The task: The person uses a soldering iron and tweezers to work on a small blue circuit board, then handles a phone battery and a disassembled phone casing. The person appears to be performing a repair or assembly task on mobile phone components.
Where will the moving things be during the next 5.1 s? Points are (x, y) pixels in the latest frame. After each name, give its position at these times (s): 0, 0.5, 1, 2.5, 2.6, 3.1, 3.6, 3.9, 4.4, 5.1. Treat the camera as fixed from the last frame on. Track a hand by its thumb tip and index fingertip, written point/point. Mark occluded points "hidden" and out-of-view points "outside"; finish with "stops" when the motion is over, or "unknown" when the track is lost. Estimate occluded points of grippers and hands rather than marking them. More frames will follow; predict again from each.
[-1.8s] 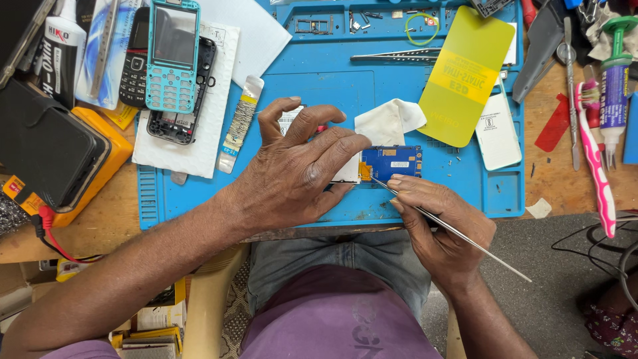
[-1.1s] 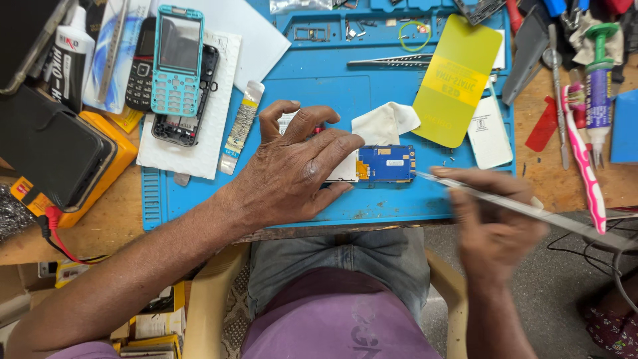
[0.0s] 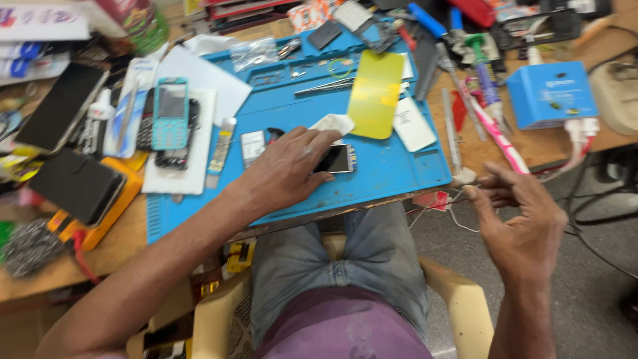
blue phone circuit board: (337, 158) (267, 3) (198, 13) (292, 68) (290, 67) (297, 74) (295, 73) (292, 73) (289, 70) (299, 67)
small white-backed LCD screen: (334, 159) outside outside hidden hidden hidden hidden hidden hidden hidden
black Karbonn phone battery: (253, 148) (253, 148) (253, 148) (343, 30) (348, 45) (305, 71) (302, 66) (298, 70) (296, 67) (306, 65)
left hand: (329, 180)/(336, 132) (252, 4)/outside outside (264, 39)/(299, 33) (261, 40)/(295, 33) (269, 42)/(301, 41) (265, 41)/(302, 41) (261, 42)/(298, 42) (255, 38)/(294, 33) (260, 37)/(301, 23)
right hand: (464, 184)/(484, 157) (456, 97)/(461, 72) (279, 152)/(269, 120) (345, 45)/outside (348, 47)/(346, 3) (308, 70)/(307, 52) (298, 45)/(295, 29) (295, 88)/(286, 40) (301, 111)/(278, 34) (312, 110)/(294, 37)

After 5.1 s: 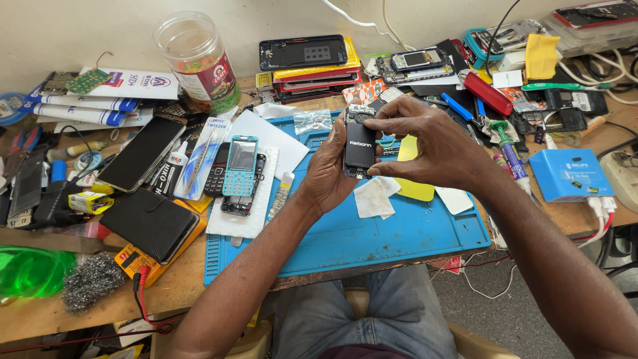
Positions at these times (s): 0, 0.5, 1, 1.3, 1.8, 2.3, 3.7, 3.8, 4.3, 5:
blue phone circuit board: (359, 145) (361, 148) (357, 145) (355, 134) (343, 129) (354, 124) (349, 113) (340, 110) (334, 120) (330, 113)
small white-backed LCD screen: hidden hidden hidden hidden hidden (351, 102) (346, 90) (337, 89) (333, 101) (327, 95)
left hand: (333, 122)/(363, 114) (335, 123)/(355, 100) (349, 137)/(349, 91) (340, 137)/(340, 120) (341, 135)/(338, 127) (354, 127)/(352, 118) (351, 124)/(332, 85) (345, 121)/(324, 80) (335, 126)/(323, 95) (330, 125)/(317, 95)
right hand: (373, 177)/(364, 124) (376, 180)/(366, 124) (380, 171)/(370, 122) (360, 176)/(369, 127) (351, 152)/(354, 142) (362, 134)/(359, 127) (362, 125)/(355, 118) (355, 121)/(348, 115) (344, 130)/(338, 127) (351, 126)/(346, 109)

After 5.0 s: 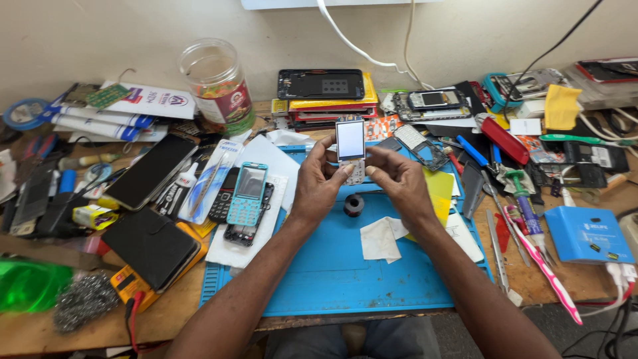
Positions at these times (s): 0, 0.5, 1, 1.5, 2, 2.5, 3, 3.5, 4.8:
blue phone circuit board: (352, 158) (339, 150) (350, 144) (350, 153) (356, 154) (360, 164) (374, 167) (390, 205) (418, 254)
small white-backed LCD screen: (350, 140) (333, 138) (352, 141) (349, 152) (357, 152) (368, 196) (377, 157) (393, 176) (405, 268)
left hand: (351, 170)/(341, 139) (333, 165)/(319, 135) (342, 168)/(329, 143) (344, 174)/(333, 148) (349, 174)/(336, 146) (359, 184)/(351, 153) (369, 187)/(361, 157) (411, 231)/(410, 198) (375, 240)/(389, 221)
right hand: (371, 172)/(367, 154) (420, 159)/(421, 143) (361, 165)/(373, 143) (342, 168)/(359, 132) (350, 171)/(363, 136) (410, 181)/(407, 167) (381, 168)/(396, 142) (389, 175)/(397, 156) (442, 260)/(453, 240)

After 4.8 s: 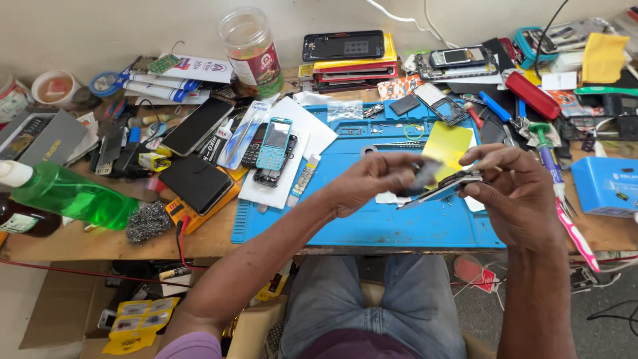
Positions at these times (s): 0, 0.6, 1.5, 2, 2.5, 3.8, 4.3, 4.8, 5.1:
blue phone circuit board: (446, 186) (419, 197) (386, 207) (396, 211) stops
small white-backed LCD screen: (431, 195) (433, 193) (355, 206) (371, 206) stops
black Karbonn phone battery: (425, 175) (337, 125) stops
yellow-handled soldering iron: hidden hidden hidden outside hidden (474, 274) (450, 271) stops
left hand: (403, 174)/(419, 158) (396, 196)/(401, 159) (352, 224)/(351, 192) (374, 219)/(376, 191) (366, 225)/(371, 195) stops
right hand: (469, 187)/(483, 167) (443, 202)/(448, 174) (533, 228)/(541, 219) outside outside (477, 275)/(483, 263) (450, 273)/(454, 261) (443, 278)/(450, 265) (445, 278)/(451, 265)

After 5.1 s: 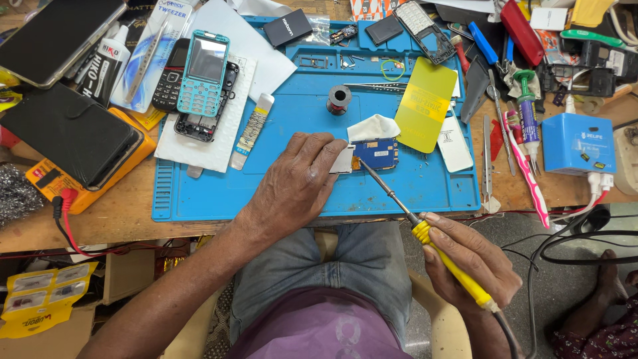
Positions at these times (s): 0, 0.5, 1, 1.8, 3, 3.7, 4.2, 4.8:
right hand: (426, 240)/(435, 229) (422, 240)/(434, 229) (426, 242)/(436, 231) (423, 244)/(434, 233) (422, 245)/(433, 233) (416, 249)/(427, 236) stops

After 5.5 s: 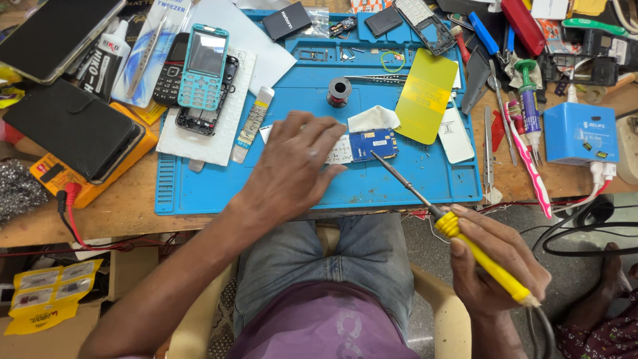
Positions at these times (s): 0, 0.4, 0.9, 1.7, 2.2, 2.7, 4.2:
blue phone circuit board: (362, 146) (362, 146) (362, 146) (362, 146) (362, 146) (366, 126) (357, 123)
yellow-handled soldering iron: (451, 225) (423, 230) (418, 229) (421, 236) (431, 235) (478, 235) (422, 227)
left hand: (338, 169)/(339, 126) (341, 167)/(344, 137) (341, 167)/(344, 137) (340, 169)/(345, 141) (340, 170)/(345, 140) (346, 147)/(343, 125) (348, 150)/(346, 134)
right hand: (454, 235)/(465, 221) (425, 238)/(435, 227) (418, 238)/(428, 226) (422, 243)/(432, 232) (433, 244)/(443, 230) (478, 246)/(494, 239) (410, 236)/(427, 224)

